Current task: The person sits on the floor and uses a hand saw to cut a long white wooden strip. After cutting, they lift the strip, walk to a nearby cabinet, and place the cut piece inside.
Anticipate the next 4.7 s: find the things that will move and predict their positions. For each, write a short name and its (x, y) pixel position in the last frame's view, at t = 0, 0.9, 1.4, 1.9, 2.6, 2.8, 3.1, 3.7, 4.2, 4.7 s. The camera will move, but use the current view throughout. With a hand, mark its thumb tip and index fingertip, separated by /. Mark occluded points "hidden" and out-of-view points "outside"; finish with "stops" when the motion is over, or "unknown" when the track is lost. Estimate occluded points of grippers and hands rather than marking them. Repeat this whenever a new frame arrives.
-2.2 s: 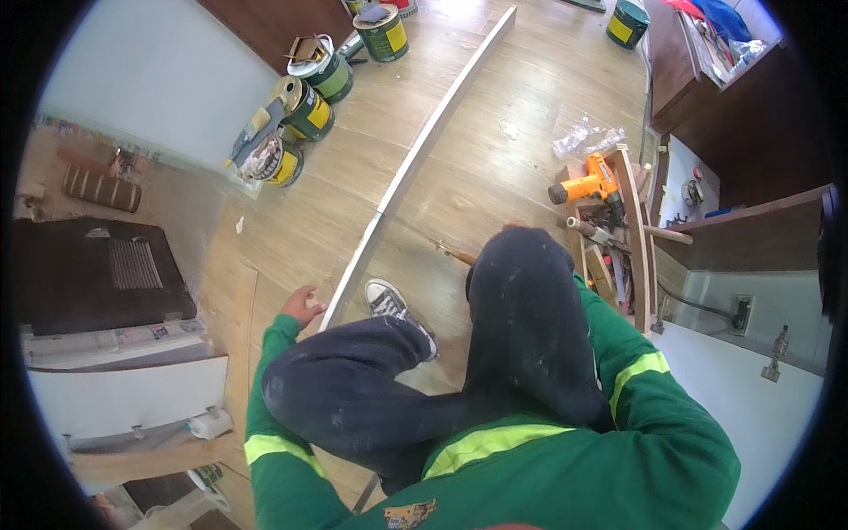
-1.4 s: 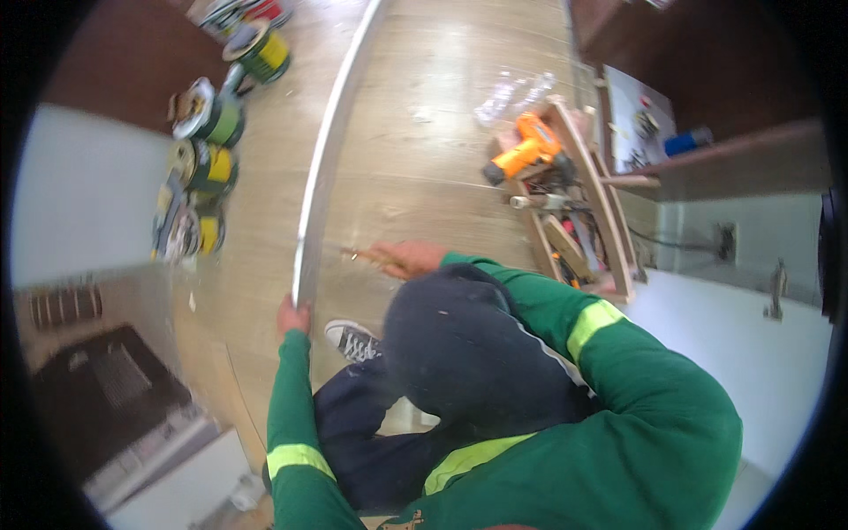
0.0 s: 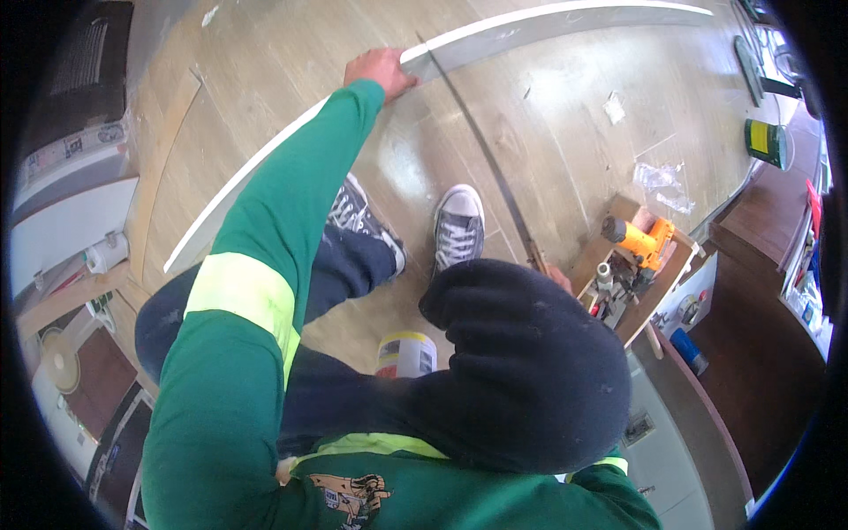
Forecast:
hand saw with wooden handle: (507, 196) (455, 92) (463, 93) (471, 124) (446, 89) (492, 180) (461, 100) (459, 97) (465, 109) (493, 153)
right hand: (530, 280)/(540, 256) (479, 152)/(486, 130) (487, 157)/(495, 135) (496, 196)/(508, 167) (472, 160)/(483, 133) (520, 274)/(531, 239) (480, 178)/(490, 147) (484, 174)/(493, 144) (492, 179)/(500, 154) (523, 228)/(531, 198)

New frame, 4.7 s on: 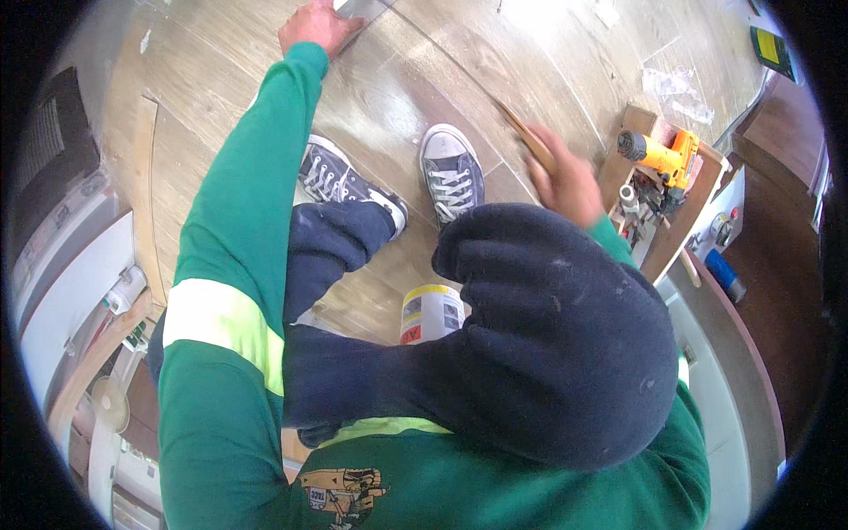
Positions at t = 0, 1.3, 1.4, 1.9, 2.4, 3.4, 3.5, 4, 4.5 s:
hand saw with wooden handle: (474, 79) (401, 16) (436, 51) (396, 16) (398, 13) (417, 29) (415, 33) (408, 26) (421, 38)
right hand: (527, 159)/(530, 123) (452, 93)/(459, 59) (479, 123)/(483, 86) (441, 88)/(446, 53) (457, 75)/(456, 45) (462, 98)/(466, 67) (456, 99)/(461, 70) (461, 110)/(461, 75) (470, 119)/(470, 90)

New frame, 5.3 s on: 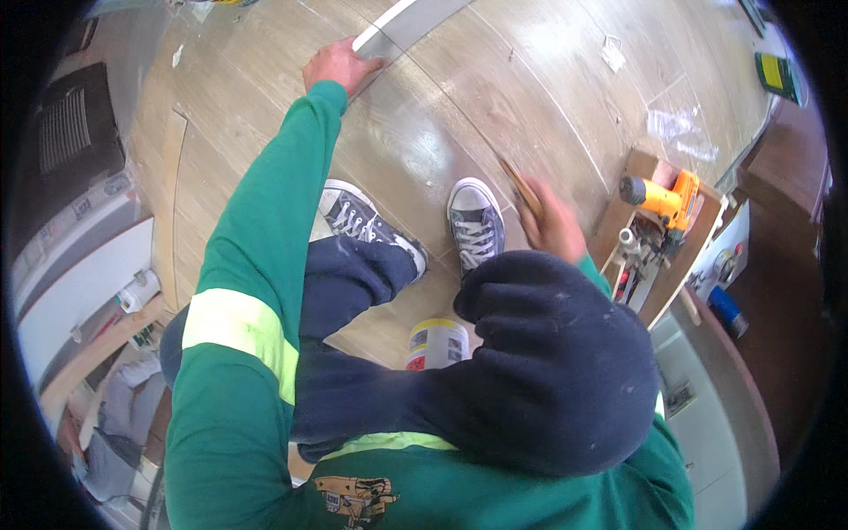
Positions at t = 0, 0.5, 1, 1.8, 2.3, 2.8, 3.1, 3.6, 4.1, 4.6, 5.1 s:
hand saw with wooden handle: (474, 129) (455, 104) (429, 77) (507, 162) (511, 160) (497, 152) (423, 64) (440, 79) (422, 69) stops
left hand: (386, 59)/(364, 46) (390, 61)/(371, 49) (390, 62)/(370, 49) (382, 63)/(363, 50) (381, 60)/(360, 46) (383, 58)/(363, 45) (390, 58)/(368, 44) (390, 59)/(369, 45) (374, 87)/(338, 43) (245, 71)/(233, 33) (212, 148)/(216, 108)
right hand: (520, 207)/(523, 179) (508, 183)/(512, 157) (481, 148)/(487, 125) (540, 236)/(543, 207) (542, 234)/(545, 205) (547, 229)/(549, 203) (470, 126)/(474, 102) (488, 144)/(490, 122) (527, 176)/(548, 147) unknown

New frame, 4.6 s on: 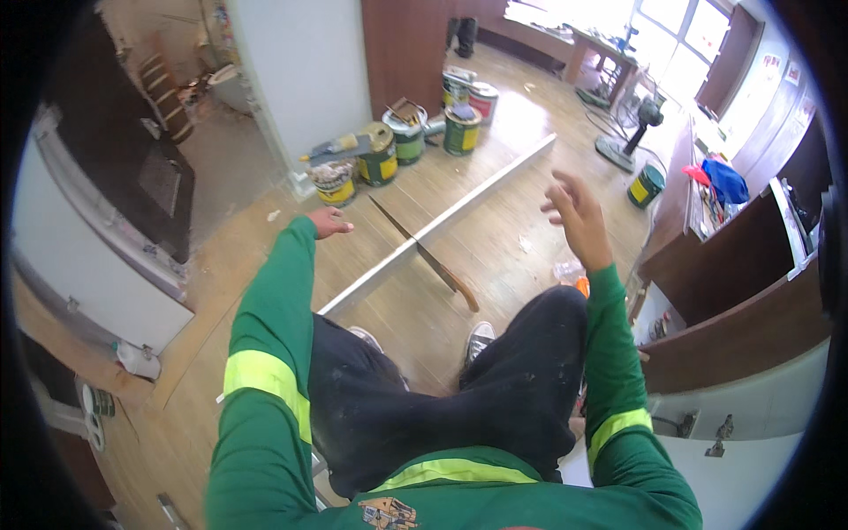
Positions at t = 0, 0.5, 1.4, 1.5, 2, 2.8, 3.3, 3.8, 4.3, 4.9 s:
left hand: (350, 233)/(335, 217) (333, 253)/(326, 245) (324, 262)/(320, 259) (311, 268)/(307, 264) (335, 253)/(329, 249) (313, 254)/(323, 244) (306, 258)/(305, 254) (332, 249)/(330, 243) (324, 251)/(322, 247) (331, 248)/(330, 244)
right hand: (551, 191)/(550, 176) (442, 243)/(448, 234) (456, 226)/(460, 225) (440, 237)/(446, 237) (453, 242)/(459, 241) (464, 247)/(475, 247) (446, 243)/(457, 243) (476, 251)/(489, 250) (466, 246)/(475, 245) (469, 246)/(480, 248)

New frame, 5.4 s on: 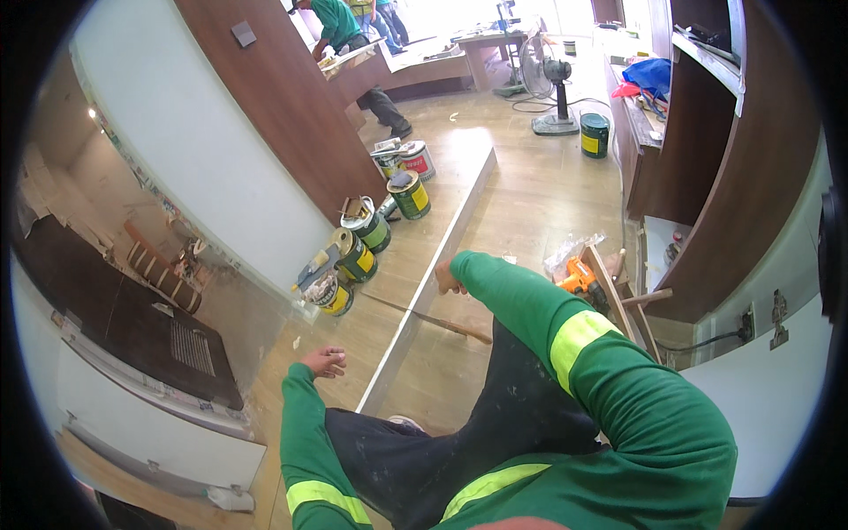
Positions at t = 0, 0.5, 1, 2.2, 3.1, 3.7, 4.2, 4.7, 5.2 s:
left hand: (341, 355)/(342, 352) (341, 360)/(344, 351) (345, 354)/(346, 349) (344, 356)/(344, 351) (339, 359)/(342, 354) (344, 356)/(344, 353) (346, 358)/(346, 354) (354, 355)/(358, 345) (372, 346)/(358, 331)
right hand: (442, 294)/(453, 288) (446, 293)/(458, 287) (451, 292)/(462, 286) (452, 293)/(465, 288) (452, 296)/(458, 287) (451, 294)/(463, 288) (452, 296)/(461, 289) (459, 277)/(466, 271) (483, 286)/(485, 277)

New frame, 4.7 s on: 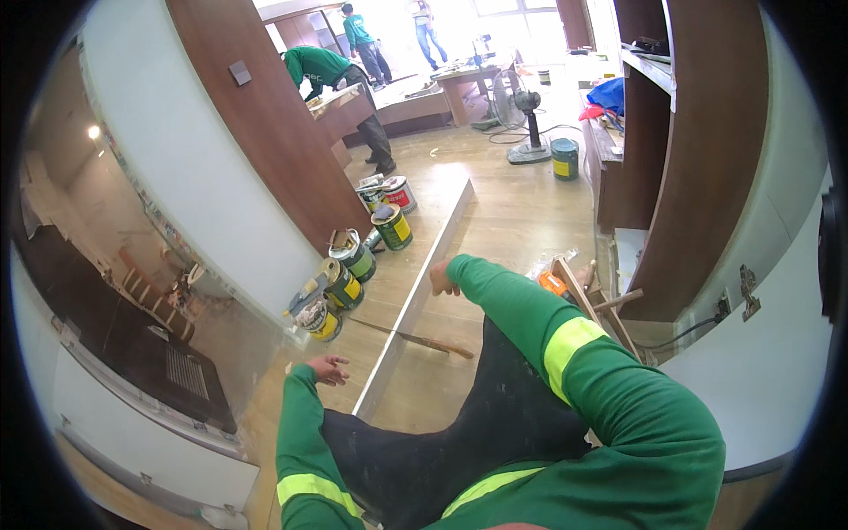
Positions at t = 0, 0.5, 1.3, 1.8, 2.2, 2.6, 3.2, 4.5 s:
hand saw with wooden handle: (412, 338) (412, 338) (405, 336) (440, 343) (438, 342) (409, 332) (411, 335) (433, 345)
left hand: (343, 372)/(347, 363) (360, 365)/(347, 354) (403, 356)/(389, 355) (401, 359)/(391, 356) stops
right hand: (436, 294)/(443, 290) (459, 302)/(461, 296) (439, 353)/(439, 344) (501, 363)/(496, 353) (493, 359)/(489, 352) (444, 349)/(442, 343) (457, 352)/(457, 346) (495, 358)/(493, 350)

